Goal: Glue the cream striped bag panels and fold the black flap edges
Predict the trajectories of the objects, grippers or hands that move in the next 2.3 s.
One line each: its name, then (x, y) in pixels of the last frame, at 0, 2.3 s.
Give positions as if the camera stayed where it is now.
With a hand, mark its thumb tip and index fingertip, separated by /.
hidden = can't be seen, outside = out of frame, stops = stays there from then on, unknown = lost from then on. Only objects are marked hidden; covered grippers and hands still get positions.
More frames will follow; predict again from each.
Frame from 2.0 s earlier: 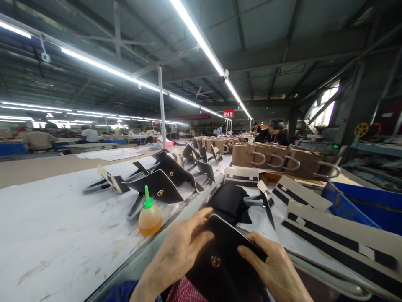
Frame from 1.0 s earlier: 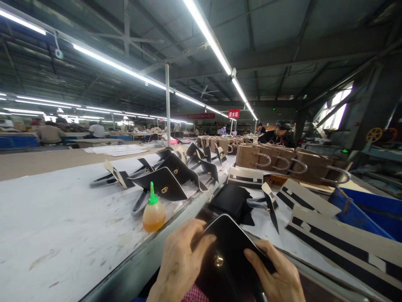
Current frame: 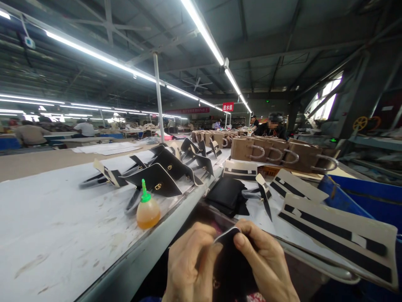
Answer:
black bag flap with gold clasps: (230, 267) outside
left hand: (214, 239)/(218, 257) (185, 222)/(184, 214)
right hand: (233, 230)/(233, 246) outside

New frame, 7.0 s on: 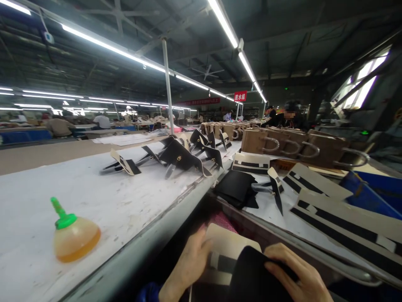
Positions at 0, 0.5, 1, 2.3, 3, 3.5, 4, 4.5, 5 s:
cream striped bag panel with black face: (224, 256) (226, 228) (224, 233) (217, 238) (250, 241) (244, 235) (235, 240) (229, 241) (224, 240)
black lining piece: (258, 279) (228, 267) (225, 276) (220, 280) (223, 288) (229, 274) (233, 278) (229, 274) (228, 274)
left hand: (211, 239)/(218, 233) (210, 240)/(208, 224) (218, 239)/(226, 236) (218, 251)/(235, 236) (225, 253)/(234, 251) (207, 239)/(218, 232) (213, 245)/(222, 239) (204, 241)/(214, 240) (203, 242)/(212, 242)
right hand: (265, 260)/(264, 261) (250, 248)/(238, 239) (240, 248)/(226, 242) (238, 253)/(217, 240) (234, 257)/(211, 247) (245, 247)/(245, 239) (245, 238)/(246, 243) (255, 236)/(247, 225) (250, 234)/(243, 233)

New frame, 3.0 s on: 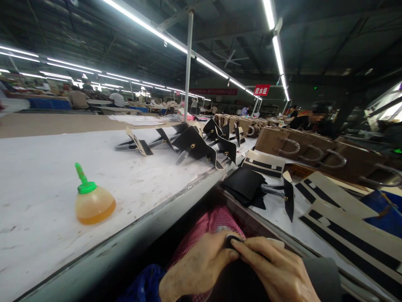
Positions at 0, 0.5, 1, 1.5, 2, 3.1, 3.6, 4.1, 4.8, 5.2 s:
cream striped bag panel with black face: (271, 243) (261, 234) (250, 238) (245, 237) (239, 236) (273, 221) (282, 236) (271, 225) (294, 229) (289, 227)
black lining piece: (237, 282) (241, 268) (246, 274) (242, 269) (242, 269) (257, 257) (263, 270) (268, 265) (282, 271) (280, 272)
left hand: (242, 249)/(249, 248) (221, 231)/(231, 226) (228, 238)/(236, 233) (219, 233)/(227, 232) (219, 233)/(226, 234) (227, 225)/(238, 233) (229, 233)/(243, 245) (237, 227)/(249, 227) (262, 236)/(271, 250) (270, 236)/(274, 245)
right hand: (251, 254)/(229, 240) (262, 247)/(263, 239) (263, 238)/(262, 243) (274, 238)/(265, 225) (269, 235)/(259, 232) (306, 248)/(299, 251) (314, 257)/(302, 244) (315, 254)/(309, 248) (311, 249)/(304, 240) (306, 247)/(296, 238)

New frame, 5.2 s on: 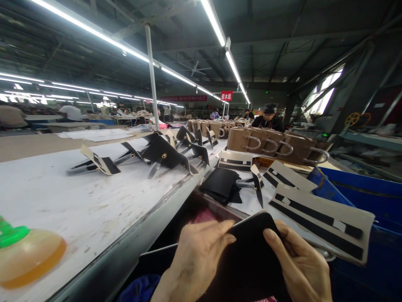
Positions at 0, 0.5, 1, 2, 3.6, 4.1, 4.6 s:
cream striped bag panel with black face: (248, 217) (246, 219) (245, 224) (212, 242) (204, 241) (241, 240) outside
black lining piece: (245, 262) (246, 258) (244, 259) (221, 251) hidden hidden hidden
left hand: (232, 231)/(238, 238) (225, 231)/(236, 240) (225, 237)/(234, 245) (222, 204)/(230, 219) unknown
right hand: (262, 231)/(257, 225) (262, 231)/(261, 237) (266, 231)/(268, 243) (228, 234)/(221, 230) (229, 241)/(231, 241) (289, 237)/(287, 242) (362, 165)/(379, 160)

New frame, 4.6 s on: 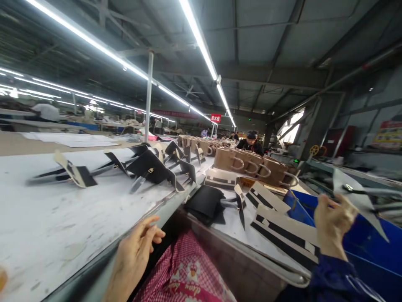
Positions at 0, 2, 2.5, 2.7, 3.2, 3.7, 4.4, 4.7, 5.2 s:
cream striped bag panel with black face: (75, 172) (65, 170) (76, 126) (83, 97) (202, 272) (199, 264) (194, 249) (181, 250) (180, 258)
black lining piece: hidden hidden hidden (202, 274) (243, 298) (200, 293) (190, 298) (189, 298) outside
left hand: (156, 222)/(157, 219) (99, 171)/(87, 170) unknown

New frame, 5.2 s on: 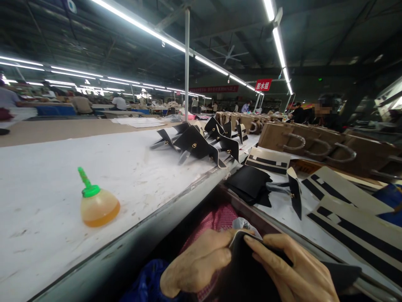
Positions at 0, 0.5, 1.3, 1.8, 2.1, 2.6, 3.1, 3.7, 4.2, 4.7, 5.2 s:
cream striped bag panel with black face: (240, 232) (304, 253) (269, 241) (253, 239) (252, 240) (251, 245) (209, 233) (280, 236) (282, 232) (296, 235) (276, 221)
black lining piece: (246, 273) (250, 277) (255, 278) (255, 276) (258, 277) (261, 280) (274, 288) (260, 268) (256, 258) (277, 275) (275, 267)
left hand: (239, 244)/(262, 247) (245, 250)/(247, 245) (232, 235)/(239, 239) (231, 239)/(236, 241) (232, 243)/(240, 244) (233, 247)/(241, 246) (249, 235)/(261, 218) (230, 228)/(236, 234) (230, 228)/(234, 233) (235, 246)/(251, 240) (239, 225)/(246, 232)
right hand: (263, 250)/(245, 237) (264, 255)/(245, 239) (277, 248)/(277, 245) (277, 240)/(280, 244) (283, 239)/(282, 244) (283, 240)/(269, 236) (280, 242)/(265, 239) (318, 260)/(316, 263) (317, 261)/(316, 262) (328, 252)/(321, 250) (327, 245)/(325, 242)

